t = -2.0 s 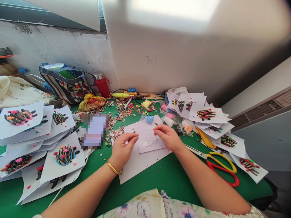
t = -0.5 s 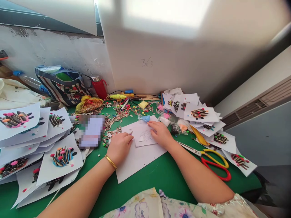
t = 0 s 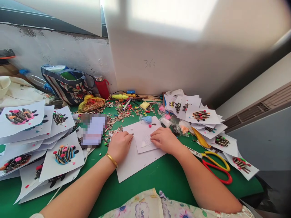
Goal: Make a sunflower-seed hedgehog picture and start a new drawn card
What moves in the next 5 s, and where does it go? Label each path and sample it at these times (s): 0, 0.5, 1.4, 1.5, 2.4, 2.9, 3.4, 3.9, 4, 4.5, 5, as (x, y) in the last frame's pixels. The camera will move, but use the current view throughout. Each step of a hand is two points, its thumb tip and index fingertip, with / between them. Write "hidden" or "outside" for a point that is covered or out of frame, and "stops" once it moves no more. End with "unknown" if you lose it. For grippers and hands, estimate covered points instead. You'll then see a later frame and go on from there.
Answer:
bag of black clay: (176, 129) (173, 126) (145, 138) (145, 139) (146, 143) (146, 145) (148, 144) (148, 144) (148, 143) (168, 127) (172, 129)
left hand: (132, 138)/(133, 139) (132, 138)/(132, 139) (137, 137)/(136, 136) (138, 139)/(137, 136) (140, 144)/(140, 144) (140, 145)/(139, 150) (141, 145)/(140, 148) (141, 144)/(137, 146) (140, 143)/(138, 144) (137, 140)/(138, 142) (137, 140)/(137, 145)
right hand: (152, 140)/(150, 141) (172, 128)/(176, 120) (145, 141)/(143, 126) (146, 141)/(143, 127) (146, 146)/(141, 133) (146, 147)/(140, 135) (148, 145)/(141, 135) (149, 145)/(142, 135) (149, 145)/(142, 135) (171, 128)/(167, 123) (166, 131)/(160, 124)

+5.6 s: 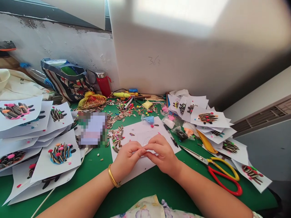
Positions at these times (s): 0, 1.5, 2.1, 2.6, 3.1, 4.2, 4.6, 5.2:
bag of black clay: (181, 134) (181, 134) (181, 134) (181, 134) (181, 134) (156, 141) (150, 147) (149, 149)
left hand: (145, 149)/(144, 156) (143, 157)/(145, 138) (143, 157)/(144, 138) (143, 157)/(144, 139) (143, 157)/(144, 138) (142, 147)/(145, 142) (144, 148)/(145, 145) (143, 148)/(142, 149)
right hand: (145, 152)/(142, 149) (148, 145)/(145, 144) (148, 145)/(144, 143) (147, 145)/(144, 145) (151, 146)/(144, 146) (156, 142)/(154, 138) (148, 149)/(146, 146) (147, 151)/(147, 148)

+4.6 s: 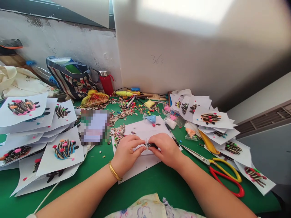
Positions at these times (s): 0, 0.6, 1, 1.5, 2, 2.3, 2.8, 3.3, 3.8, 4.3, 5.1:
small red clay ball: (154, 125) (154, 125) (154, 125) (154, 125) (154, 125) (154, 125) (151, 130) (148, 136) (149, 142) (153, 139) (146, 146)
bag of black clay: (151, 145) (151, 147) (151, 147) (151, 149) (158, 144) (178, 129) (185, 135) stops
left hand: (145, 146)/(146, 143) (144, 146)/(143, 147) (144, 147)/(145, 147) (144, 147)/(144, 149) (146, 150)/(154, 147) (144, 148)/(148, 139) (144, 152)/(148, 135) (143, 144)/(144, 134) (142, 142)/(141, 145) (125, 128)/(127, 119) (144, 144)/(144, 146)
right hand: (149, 148)/(148, 144) (149, 149)/(148, 146) (148, 149)/(148, 147) (147, 152)/(147, 148) (151, 146)/(150, 142) (177, 129)/(174, 129) (154, 126)/(155, 125) (148, 134)/(148, 135) (149, 140)/(148, 138) (153, 136)/(152, 134) (145, 149)/(145, 144)

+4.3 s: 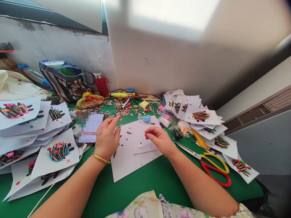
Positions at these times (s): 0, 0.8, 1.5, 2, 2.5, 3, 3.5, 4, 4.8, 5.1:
small red clay ball: (147, 137) (140, 144) (139, 145) (142, 144) (142, 145) (142, 145) (143, 147) (143, 146) (142, 145) (144, 143)
left hand: (120, 128)/(121, 119) (138, 142)/(138, 144) (139, 141)/(140, 148) (140, 144)/(140, 146) (140, 144)/(137, 149) (140, 144)/(137, 150) (138, 146)/(138, 149) (140, 144)/(137, 149) (139, 144)/(137, 147) (139, 144)/(139, 145)
right hand: (147, 134)/(146, 133) (139, 148)/(139, 142) (139, 150)/(137, 146) (142, 145)/(138, 144) (143, 146)/(140, 147) (142, 147)/(140, 148) (143, 148)/(141, 149) (142, 147)/(141, 148) stops

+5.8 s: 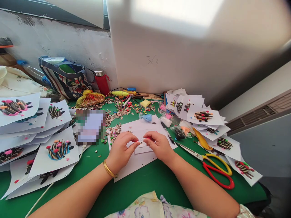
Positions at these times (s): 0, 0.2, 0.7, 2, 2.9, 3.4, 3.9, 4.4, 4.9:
small red clay ball: (149, 138) (152, 130) (153, 127) (146, 134) stops
left hand: (139, 142)/(137, 142) (137, 140)/(139, 141) (138, 141)/(139, 141) (139, 146)/(136, 147) (137, 145)/(137, 146) (138, 146)/(140, 146) (137, 147)/(140, 147) (137, 148)/(139, 148) (139, 151)/(143, 137)
right hand: (145, 139)/(144, 138) (152, 131)/(149, 126) (153, 128)/(152, 125) (148, 135)/(145, 134) stops

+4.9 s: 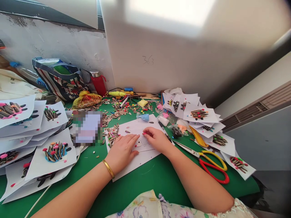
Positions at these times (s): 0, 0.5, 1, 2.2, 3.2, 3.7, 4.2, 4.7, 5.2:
small red clay ball: (144, 133) (143, 134) (145, 134) (147, 127) (147, 127) hidden hidden hidden hidden
bag of blue clay: (145, 117) (145, 117) (145, 117) (145, 117) (143, 117) (141, 125) (140, 131) (140, 134) (141, 137)
left hand: (136, 150)/(140, 137) (136, 151)/(139, 135) (136, 151)/(138, 135) (136, 151)/(138, 135) (137, 152)/(138, 135) (133, 139)/(132, 128) (132, 139)/(133, 129) (133, 140)/(134, 131) (136, 145)/(140, 134)
right hand: (145, 135)/(142, 133) (145, 135)/(142, 133) (145, 136)/(143, 134) (153, 128)/(150, 121) (145, 119)/(144, 114) (144, 130)/(141, 119) (143, 137)/(140, 126) (142, 139)/(139, 131) (140, 143)/(138, 129)

